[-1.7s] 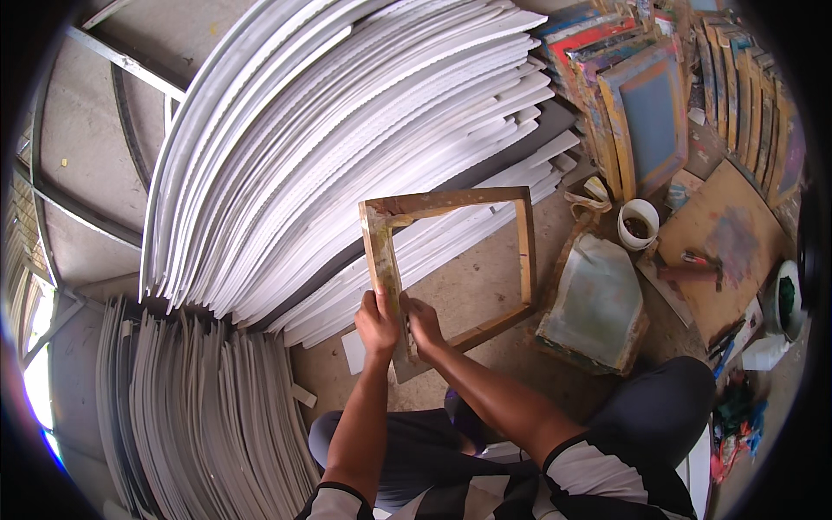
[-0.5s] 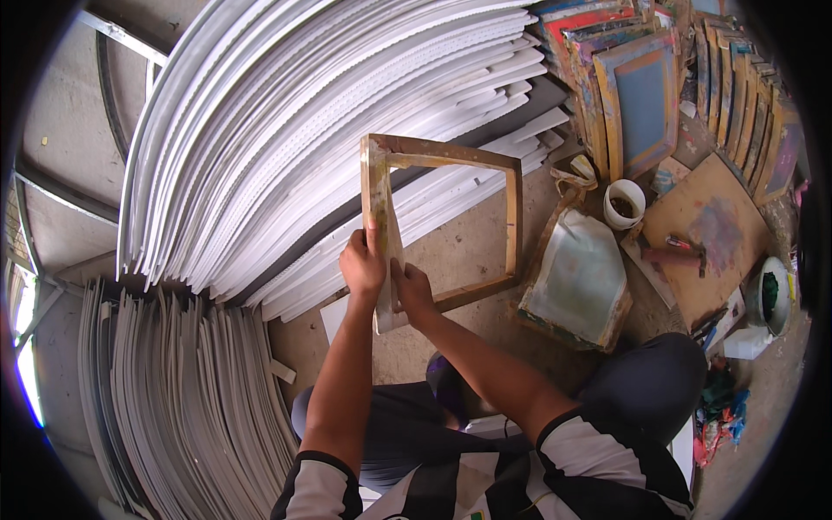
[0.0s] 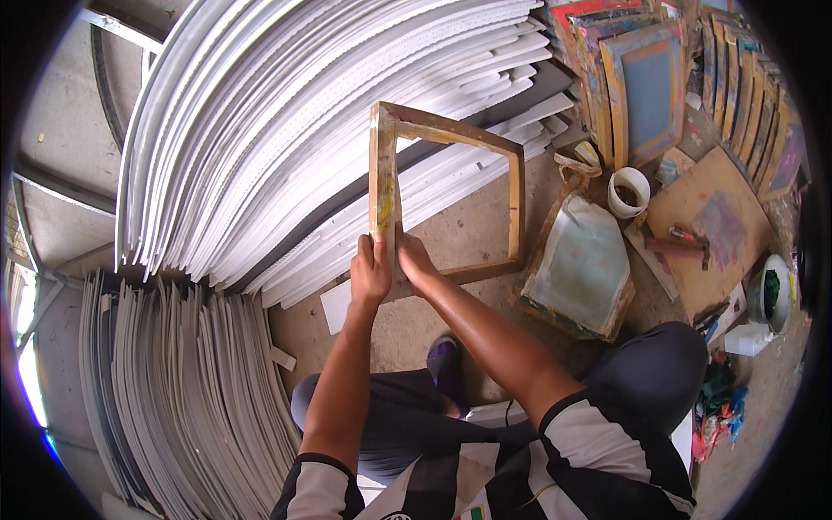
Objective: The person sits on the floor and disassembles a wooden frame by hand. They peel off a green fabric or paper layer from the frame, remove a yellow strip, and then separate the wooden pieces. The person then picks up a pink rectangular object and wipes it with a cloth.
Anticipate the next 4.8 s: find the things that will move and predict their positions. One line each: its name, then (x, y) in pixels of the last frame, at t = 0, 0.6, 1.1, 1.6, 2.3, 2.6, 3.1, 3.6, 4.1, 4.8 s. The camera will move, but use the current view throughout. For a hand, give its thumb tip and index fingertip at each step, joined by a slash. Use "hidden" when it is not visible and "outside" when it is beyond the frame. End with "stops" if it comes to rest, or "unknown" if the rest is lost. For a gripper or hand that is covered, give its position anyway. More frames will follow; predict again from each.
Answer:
bare wooden frame: (449, 198) (451, 195) (458, 198) (468, 192) (472, 207) (467, 214) (467, 220) (460, 218) (462, 226) (441, 230)
yellowish tape strip: (397, 214) (398, 212) (406, 220) (460, 172) (432, 231) (434, 224) (419, 242) (443, 227) (427, 233) (445, 238)
left hand: (380, 234)/(375, 248) (378, 224)/(382, 233) (365, 230)/(385, 238) (375, 219)/(387, 229) (391, 149)/(408, 169) (386, 154)/(407, 171) (370, 172)/(391, 200) (360, 177)/(376, 175) (394, 140)/(386, 149) (377, 148)/(358, 171)
right hand: (399, 221)/(380, 245) (403, 213)/(396, 237) (403, 224)/(403, 233) (478, 154)/(474, 167) (434, 262)/(423, 245) (448, 215)/(436, 196) (395, 195)/(403, 226) (432, 214)/(430, 218) (440, 161)/(400, 169) (448, 195)/(437, 205)

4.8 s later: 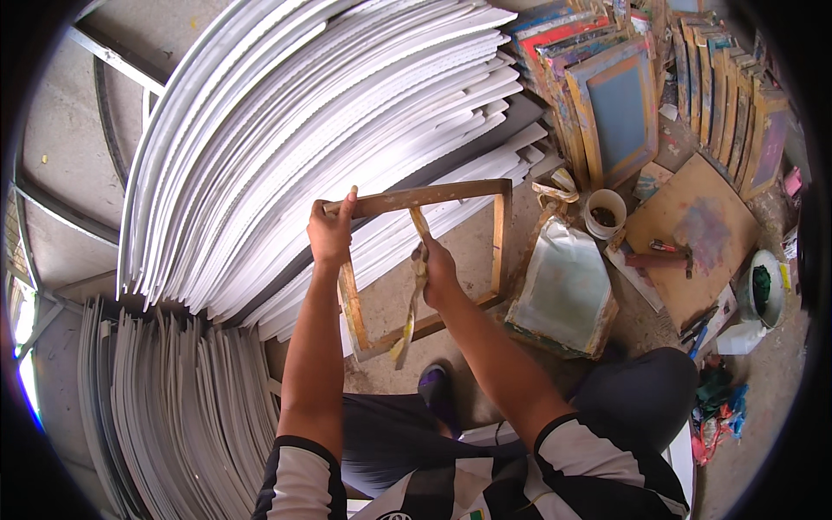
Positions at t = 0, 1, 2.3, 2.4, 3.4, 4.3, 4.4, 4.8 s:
bare wooden frame: (420, 265) (415, 267) (400, 218) (402, 216) (453, 205) (463, 238) (453, 238) (453, 255)
yellowish tape strip: (420, 273) (538, 268) (588, 321) stops
left hand: (357, 192)/(342, 214) (346, 188)/(332, 211) (281, 262)/(284, 259) (282, 262)/(284, 260) (368, 264)/(367, 269) (342, 229)/(371, 219) (328, 238)/(351, 216) (327, 250)/(348, 231)
right hand: (425, 232)/(415, 242) (576, 264)/(569, 258) (444, 283)/(469, 261) (445, 284)/(471, 260) (513, 265)/(536, 238) (592, 237)/(555, 221) (585, 231)/(551, 219) (564, 237)/(545, 229)

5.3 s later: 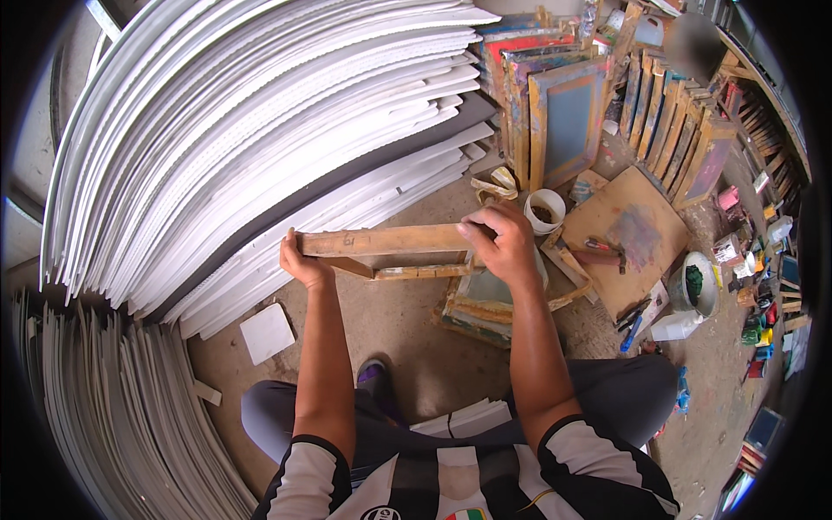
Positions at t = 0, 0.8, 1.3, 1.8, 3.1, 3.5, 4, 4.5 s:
bare wooden frame: (403, 251) (395, 254) (395, 283) (382, 304) (384, 284) (403, 272) (411, 251) (407, 242)
left hand: (287, 233)/(298, 241) (283, 243)/(295, 241) (279, 251)/(296, 244) (266, 266)/(286, 257) (265, 250)/(283, 246) (300, 248)/(315, 216) (350, 258)/(330, 243) (321, 225)/(322, 246)
right hand: (463, 223)/(472, 223) (479, 204)/(489, 220) (509, 241)/(516, 240) (443, 268)/(449, 270) (461, 274)/(464, 291) (473, 280)/(473, 281) (479, 268)/(489, 246) (496, 233)/(491, 228)

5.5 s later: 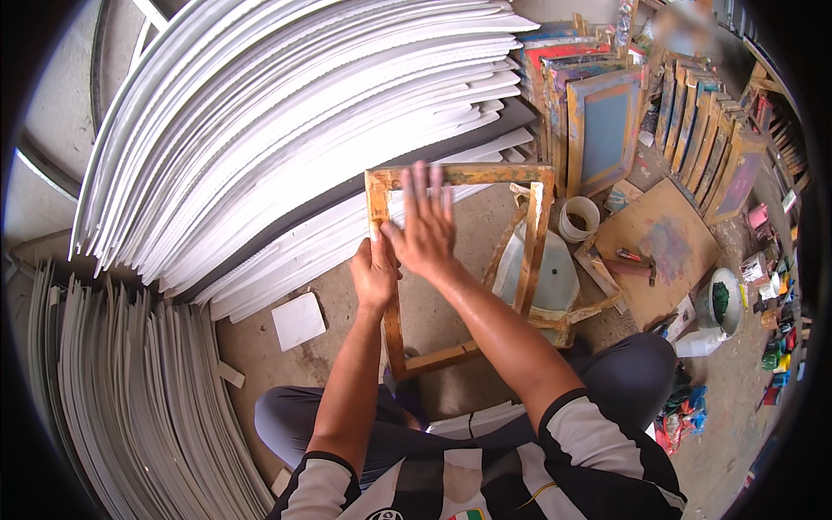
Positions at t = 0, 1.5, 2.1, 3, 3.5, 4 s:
bare wooden frame: (459, 263) (495, 113) (462, 145) (445, 233) (457, 194) (508, 201)
left hand: (374, 231)/(389, 249) (320, 77)/(362, 100) (315, 115)/(355, 133) (436, 219)/(437, 220) (479, 241)/(465, 236) (545, 290)/(527, 266)
right hand: (387, 220)/(409, 168) (609, 210)/(612, 193) (591, 220)/(588, 208) (496, 286)/(502, 282) (481, 273)/(482, 270) (535, 209)/(524, 198)

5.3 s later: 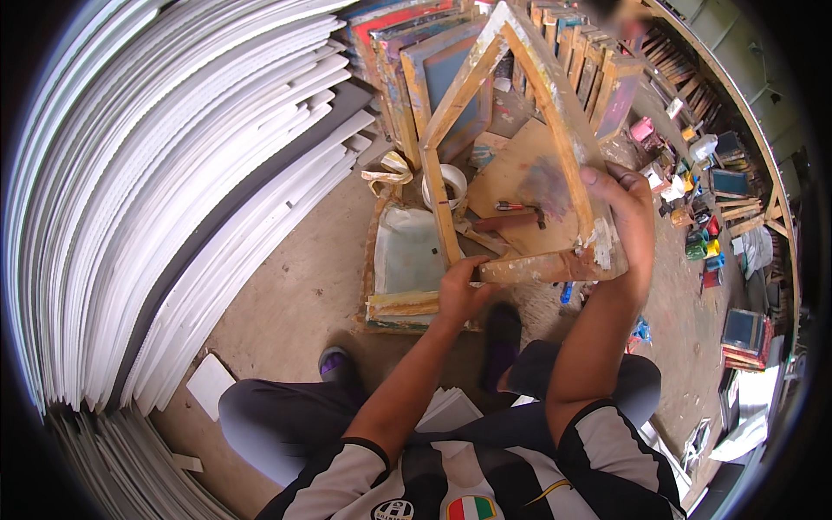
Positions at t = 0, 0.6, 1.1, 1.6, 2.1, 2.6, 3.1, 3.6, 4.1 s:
bare wooden frame: (514, 162) (500, 146) (406, 126) (335, 133) (294, 121) (291, 96) (442, 100) (523, 123) (542, 126)
left hand: (496, 282)/(485, 258) (444, 260)/(464, 252) (366, 246)/(401, 228) (284, 264)/(338, 244) (235, 266)/(294, 229) (264, 242)/(299, 199) (453, 227)/(437, 207) (522, 196)/(509, 189) (517, 170)/(498, 150)
right hand: (585, 172)/(576, 164) (536, 161)/(543, 149) (449, 231)/(479, 219) (489, 184)/(492, 186) (452, 170)/(430, 174) (382, 192)/(365, 198) (411, 180)/(397, 187) (537, 194)/(522, 186) (547, 203)/(544, 218)

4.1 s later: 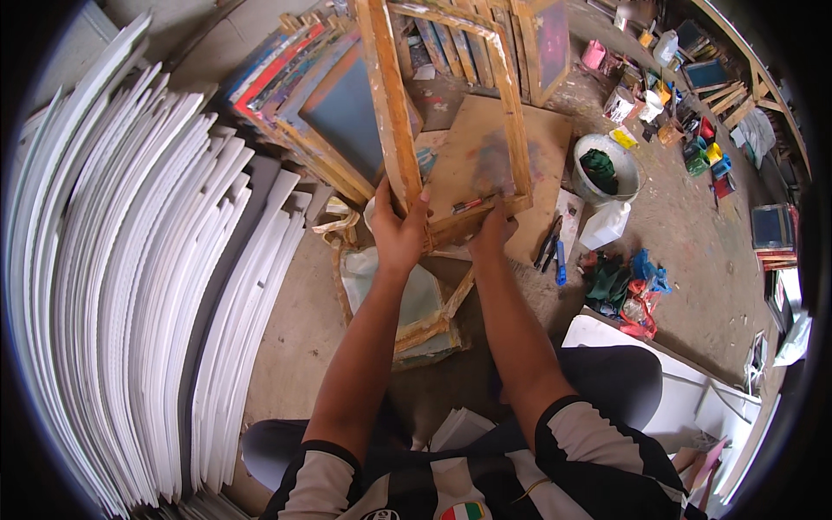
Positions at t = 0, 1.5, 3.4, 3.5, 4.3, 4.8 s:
bare wooden frame: (451, 117) (487, 139) (482, 150) (480, 154) (479, 161) (479, 161)
yellowish tape strip: (439, 320) (439, 320) (439, 320) (439, 320) (439, 320) (420, 321)
pale green mesh sheet: (406, 292) (406, 292) (406, 292) (406, 292) (393, 290) (375, 288)
red-handled hammer: hidden (454, 235) (504, 258) stops
small red and silver tool: (468, 205) (463, 215) (521, 246) stops
left hand: (425, 192)/(401, 174) (438, 166)/(426, 151) (423, 188)/(412, 174) (420, 188)/(409, 173) (372, 309)/(342, 304) (342, 309)/(333, 308)
right hand: (495, 195)/(503, 208) (472, 210)/(486, 202) (498, 209)/(515, 201) (486, 213)/(501, 203) (412, 260)/(416, 239) (432, 244)/(440, 235)

